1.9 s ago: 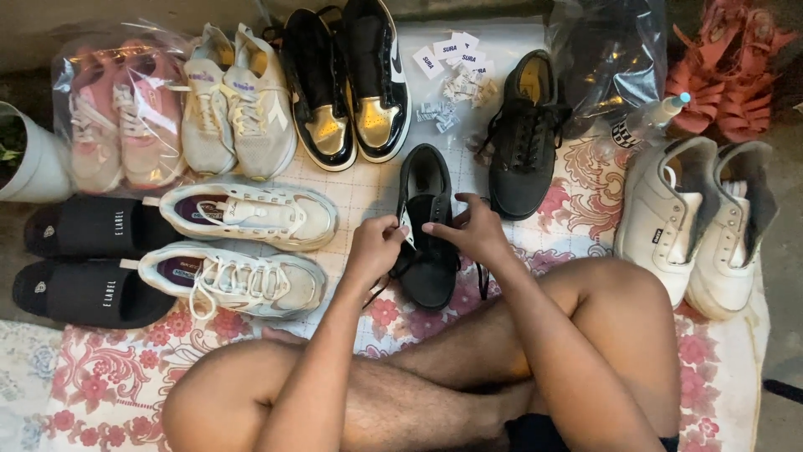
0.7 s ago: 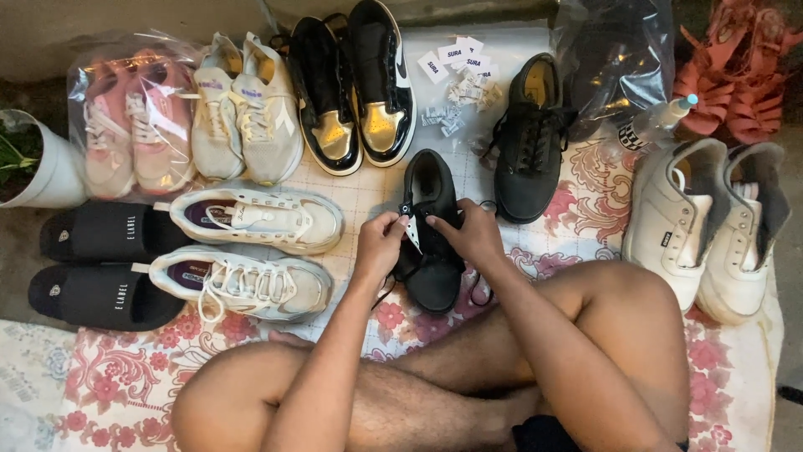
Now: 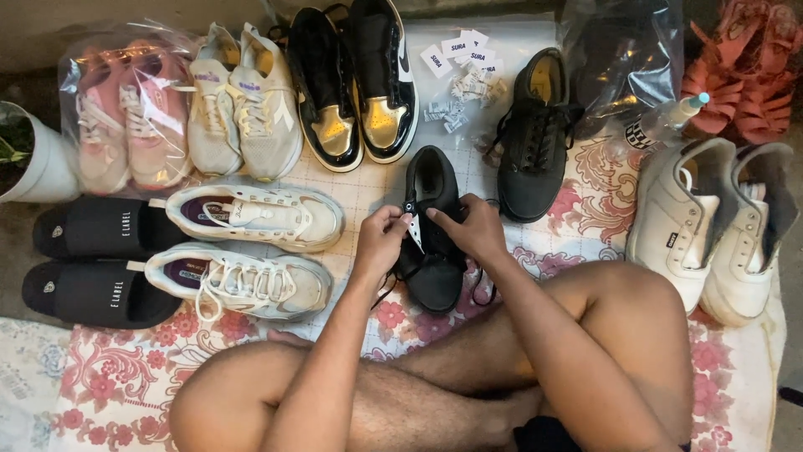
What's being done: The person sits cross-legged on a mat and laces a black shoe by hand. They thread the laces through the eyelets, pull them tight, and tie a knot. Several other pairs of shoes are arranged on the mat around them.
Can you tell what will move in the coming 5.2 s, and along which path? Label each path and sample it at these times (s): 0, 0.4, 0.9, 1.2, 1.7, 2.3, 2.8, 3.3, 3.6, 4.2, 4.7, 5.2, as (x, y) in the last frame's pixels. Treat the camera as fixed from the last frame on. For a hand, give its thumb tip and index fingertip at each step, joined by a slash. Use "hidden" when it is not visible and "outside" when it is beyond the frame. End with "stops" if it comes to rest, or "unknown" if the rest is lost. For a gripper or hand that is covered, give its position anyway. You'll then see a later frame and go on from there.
left hand: (408, 219)/(408, 217) (408, 219)/(409, 218) (412, 219)/(413, 218) (408, 217)/(408, 218) (419, 215)/(417, 215) (433, 239)/(422, 232) (430, 242)/(420, 232) (424, 243)/(418, 230) (425, 243)/(415, 237) (433, 243)/(409, 242) (414, 240)/(404, 250) (415, 221)/(402, 216)
right hand: (431, 212)/(458, 208) (435, 214)/(461, 207) (433, 216)/(461, 207) (438, 214)/(463, 206) (432, 238)/(467, 180) (457, 235)/(460, 191) (447, 231)/(454, 228) (445, 237)/(441, 228) (443, 238)/(446, 230) (442, 236)/(461, 228) (445, 231)/(461, 229) (441, 239)/(458, 235)

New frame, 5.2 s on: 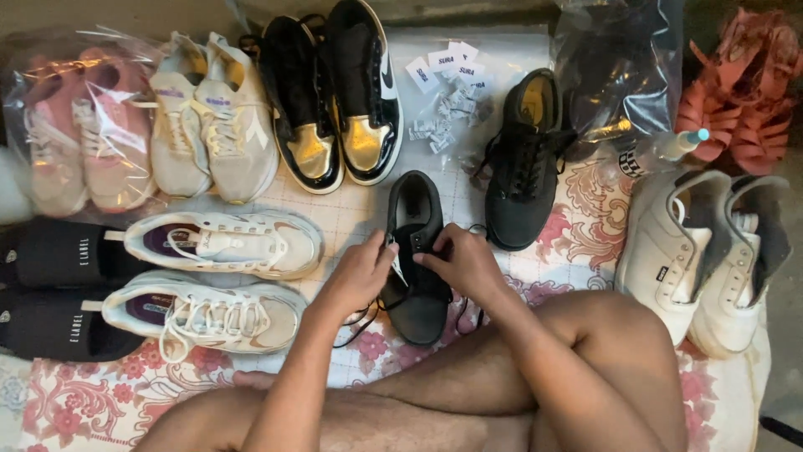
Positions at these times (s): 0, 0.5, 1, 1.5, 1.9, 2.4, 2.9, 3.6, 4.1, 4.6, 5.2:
left hand: (393, 244)/(381, 233) (389, 247)/(399, 248) (402, 248)/(399, 262) (421, 296)/(402, 294) (417, 287)/(414, 294) (403, 285)/(399, 297) (345, 291)/(344, 309) (400, 280)/(378, 264) (374, 285)/(374, 297) (415, 253)/(391, 255) (401, 252)/(397, 254)
right hand: (422, 259)/(441, 253) (426, 251)/(443, 246) (424, 281)/(443, 277) (436, 302)/(447, 303) (435, 282)/(445, 293) (441, 284)/(450, 293) (501, 281)/(500, 295) (451, 273)/(468, 264) (467, 275)/(471, 280) (423, 244)/(451, 234) (419, 246)/(451, 222)

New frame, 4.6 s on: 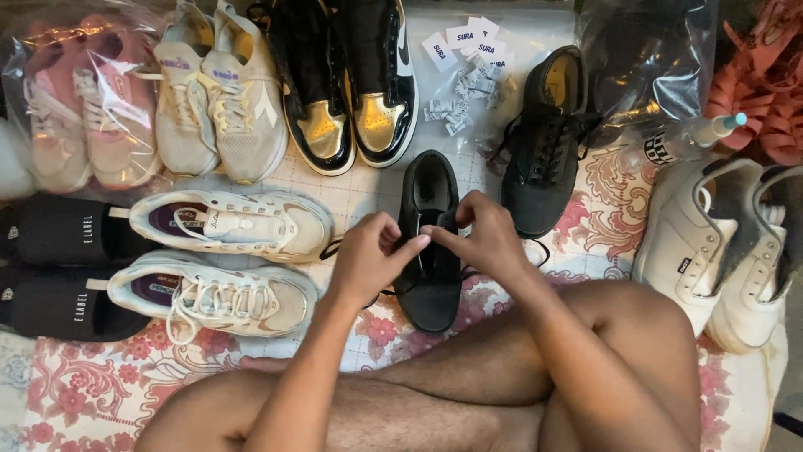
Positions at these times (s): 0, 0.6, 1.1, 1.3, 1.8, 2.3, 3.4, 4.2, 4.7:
left hand: (424, 242)/(398, 243) (410, 241)/(405, 242) (402, 242)/(401, 239) (404, 239)/(402, 238) (404, 239)/(400, 238) (429, 255)/(393, 219) (450, 273)/(402, 202) (462, 288)/(417, 211) (430, 250)/(426, 222)
right hand: (431, 232)/(460, 222) (426, 234)/(460, 210) (421, 232)/(424, 230) (427, 229)/(427, 229) (424, 217)/(426, 229) (429, 215)/(429, 227) (429, 216)/(425, 225) (441, 186)/(419, 215) (447, 181)/(416, 215)

